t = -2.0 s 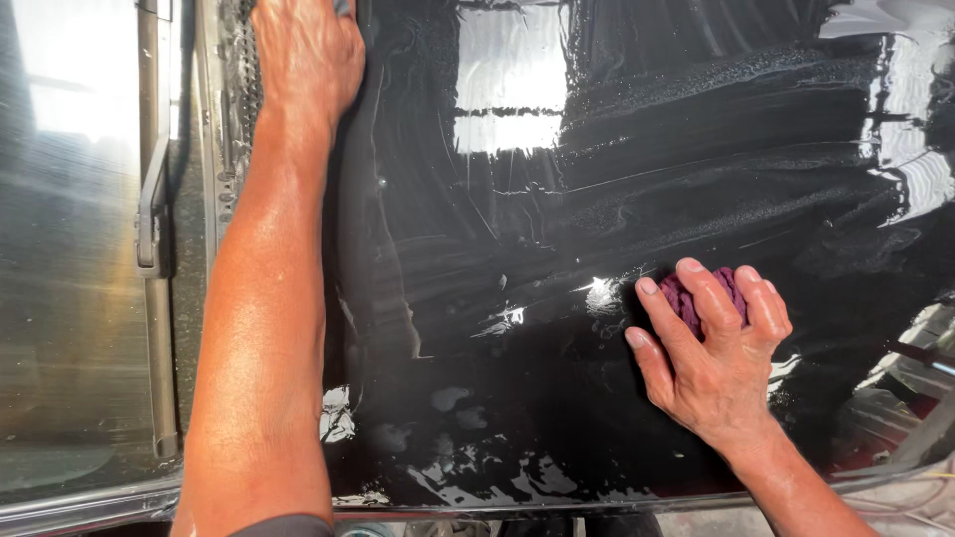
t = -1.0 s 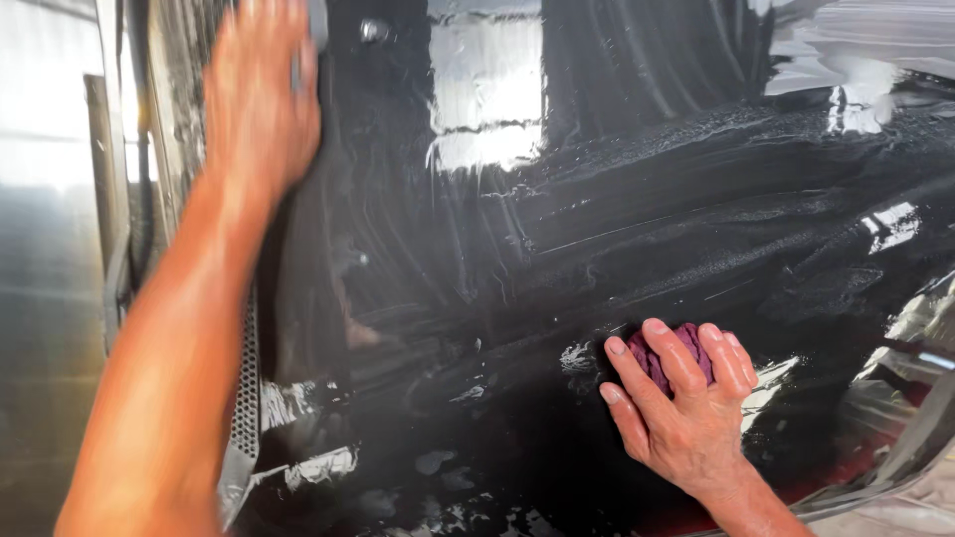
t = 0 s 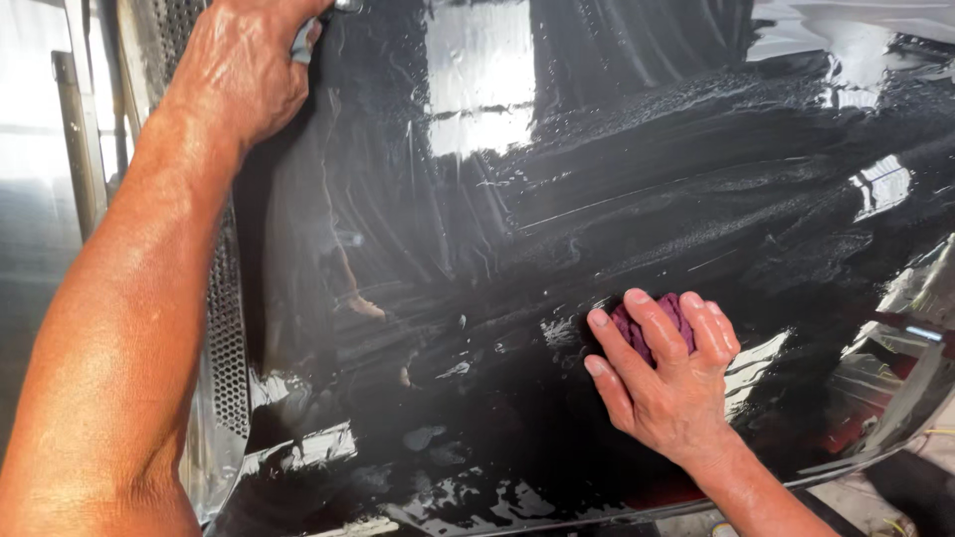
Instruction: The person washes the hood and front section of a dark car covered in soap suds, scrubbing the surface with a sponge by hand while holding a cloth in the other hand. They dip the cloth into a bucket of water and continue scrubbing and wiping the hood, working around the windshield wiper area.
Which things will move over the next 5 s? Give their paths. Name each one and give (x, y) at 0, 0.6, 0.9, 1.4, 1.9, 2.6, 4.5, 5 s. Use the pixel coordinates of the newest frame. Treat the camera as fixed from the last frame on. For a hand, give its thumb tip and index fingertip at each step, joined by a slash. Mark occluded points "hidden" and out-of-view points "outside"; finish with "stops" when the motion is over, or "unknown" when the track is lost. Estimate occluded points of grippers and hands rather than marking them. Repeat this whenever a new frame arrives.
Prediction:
gray and yellow sanding sponge: (298, 30) (284, 53) (307, 80) (390, 197) (336, 271) (267, 95) (293, 32) (292, 28)
left hand: (283, 68)/(325, 11) (295, 81)/(317, 34) (326, 136)/(344, 67) (380, 226)/(418, 155) (353, 290)/(363, 245) (292, 123)/(292, 76) (307, 33)/(312, 8) (306, 57)/(313, 17)

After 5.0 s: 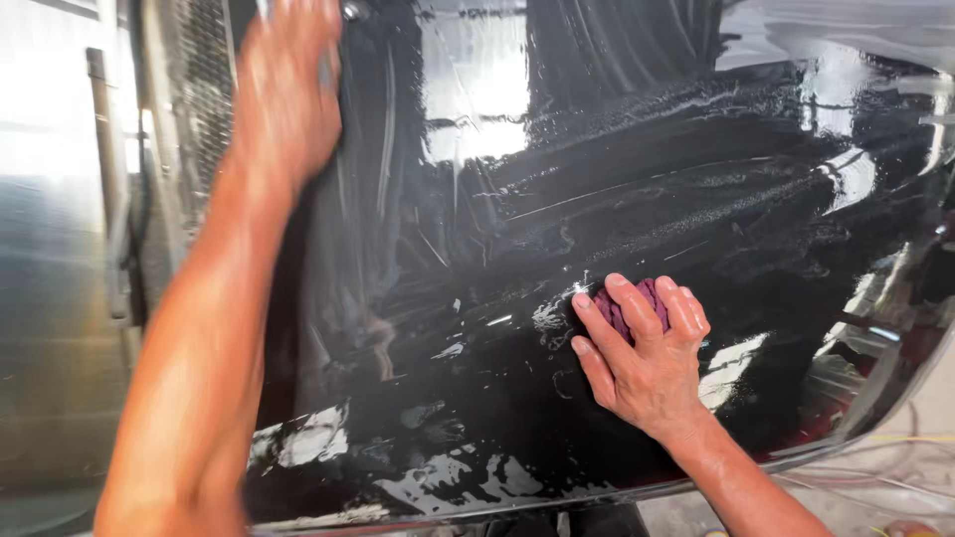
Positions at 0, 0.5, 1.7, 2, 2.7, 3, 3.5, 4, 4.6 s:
purple cloth: (633, 310) (633, 306) (626, 274) (626, 266) (641, 246) (647, 240) (639, 232) (612, 237) (554, 314)
gray and yellow sanding sponge: (309, 33) (322, 61) (416, 288) (372, 374) (257, 473) (253, 474) (241, 470) (335, 413) (434, 409)
left hand: (321, 60)/(328, 24) (328, 63)/(332, 53) (417, 333)/(417, 289) (416, 379)/(391, 348) (285, 461)/(242, 452) (283, 465)/(243, 457) (276, 459)/(237, 451) (377, 419)/(335, 391) (454, 425)/(440, 386)
right hand: (580, 336)/(578, 303) (580, 332)/(578, 299) (583, 299)/(584, 266) (597, 297)/(594, 265) (628, 285)/(614, 253) (637, 284)/(624, 249) (627, 273)/(622, 246) (619, 262)/(616, 228) (510, 379)/(492, 360)

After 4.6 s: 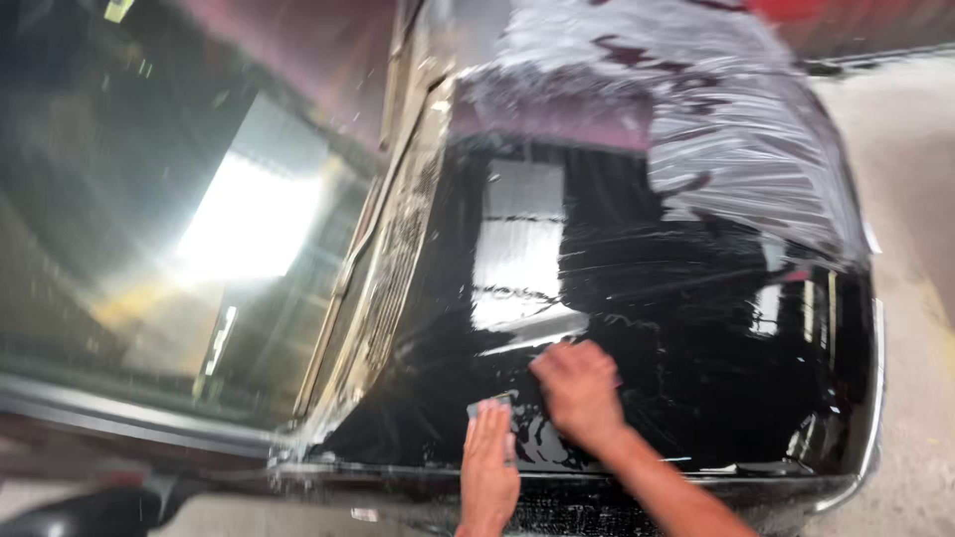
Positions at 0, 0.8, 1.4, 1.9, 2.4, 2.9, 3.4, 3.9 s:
purple cloth: (579, 364) (516, 415) (498, 271) (463, 245) (429, 219) (433, 221) stops
gray and yellow sanding sponge: (491, 421) (554, 459) (682, 467) (635, 299) (560, 212) (539, 182) hidden hidden
left hand: (503, 436)/(498, 403) (553, 470)/(536, 428) (511, 273)/(493, 268) unknown
right hand: (551, 382)/(541, 365) (572, 471)/(564, 435) (681, 468)/(677, 452) (632, 296)/(624, 284) (541, 217)/(565, 207) (518, 187)/(531, 167) unknown

